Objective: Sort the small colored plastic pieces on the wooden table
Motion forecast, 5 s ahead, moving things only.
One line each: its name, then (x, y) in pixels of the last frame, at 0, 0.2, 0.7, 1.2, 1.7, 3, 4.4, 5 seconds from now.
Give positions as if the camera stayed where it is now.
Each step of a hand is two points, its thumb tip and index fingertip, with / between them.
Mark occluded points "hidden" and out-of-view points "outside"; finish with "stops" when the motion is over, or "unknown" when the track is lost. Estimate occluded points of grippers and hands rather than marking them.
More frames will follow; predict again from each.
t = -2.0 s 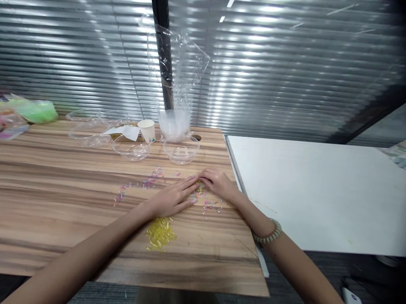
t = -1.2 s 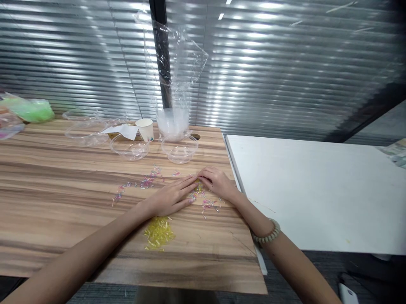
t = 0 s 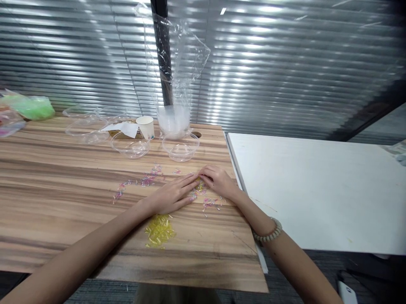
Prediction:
right hand: (201, 176)/(199, 178) (201, 176)/(198, 178) (201, 176)/(198, 178) (201, 176)/(198, 178) (203, 175)/(199, 177) (217, 164)/(212, 163) (210, 169)/(204, 169) (208, 171)/(203, 171)

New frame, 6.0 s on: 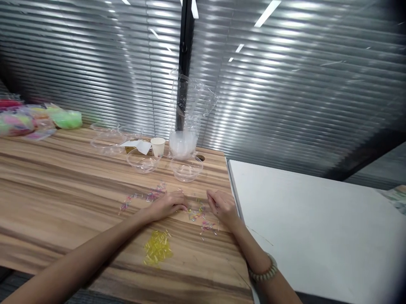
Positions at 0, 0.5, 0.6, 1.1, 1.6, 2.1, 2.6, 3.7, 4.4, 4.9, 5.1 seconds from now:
left hand: (188, 207)/(186, 212) (190, 211)/(188, 215) (190, 211)/(187, 215) (189, 211)/(187, 215) (188, 209)/(186, 213) (187, 207)/(186, 210) (184, 202)/(189, 203) (175, 187)/(178, 189) (173, 184)/(175, 186) stops
right hand: (211, 196)/(206, 195) (214, 193)/(210, 191) (214, 192)/(210, 192) (212, 193)/(208, 192) (211, 194)/(206, 193) (216, 192)/(211, 190) (213, 193)/(207, 192) (226, 191)/(221, 190) (239, 185)/(236, 183) (234, 186)/(231, 183) (236, 186)/(233, 182)

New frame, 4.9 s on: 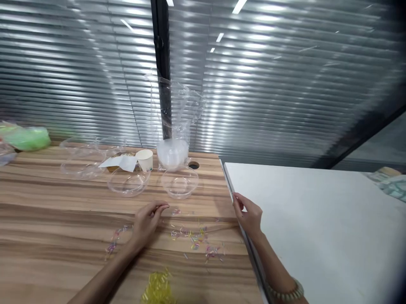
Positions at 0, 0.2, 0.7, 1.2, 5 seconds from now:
left hand: (165, 206)/(167, 207) (165, 207)/(168, 208) (165, 208)/(168, 210) (181, 223)/(184, 230) unknown
right hand: (235, 198)/(232, 194) (237, 198)/(234, 194) (236, 199)/(233, 195) (233, 200)/(229, 197) outside

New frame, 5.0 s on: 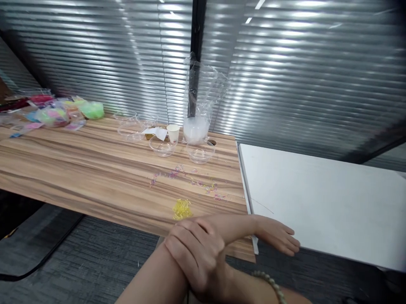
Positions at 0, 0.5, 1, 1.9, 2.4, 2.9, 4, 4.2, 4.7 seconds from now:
right hand: (170, 252)/(159, 248) (175, 230)/(172, 222) unknown

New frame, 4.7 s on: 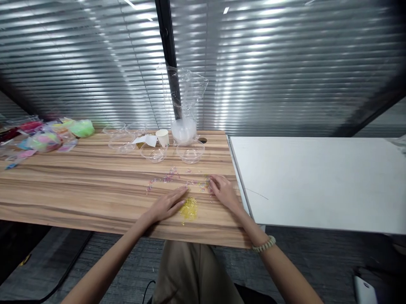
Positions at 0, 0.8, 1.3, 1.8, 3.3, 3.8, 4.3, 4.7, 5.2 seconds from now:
pile of yellow plastic pieces: (189, 209) (192, 213) (191, 212) (191, 210) (193, 212) (192, 213) (191, 213) (196, 216) (196, 216)
left hand: (184, 202)/(189, 188) (190, 215)/(196, 197) (186, 210)/(189, 192) (189, 223)/(194, 195) (192, 231)/(199, 204) (191, 230)/(198, 203) (191, 229)/(196, 203) (191, 230)/(197, 205) (207, 230)/(216, 205)
right hand: (212, 181)/(208, 178) (203, 200)/(198, 193) (208, 199)/(197, 193) (206, 216)/(201, 201) (204, 214)/(204, 218) (203, 214)/(205, 218) (204, 212)/(203, 214) (208, 193)/(206, 196) (218, 177)/(216, 176)

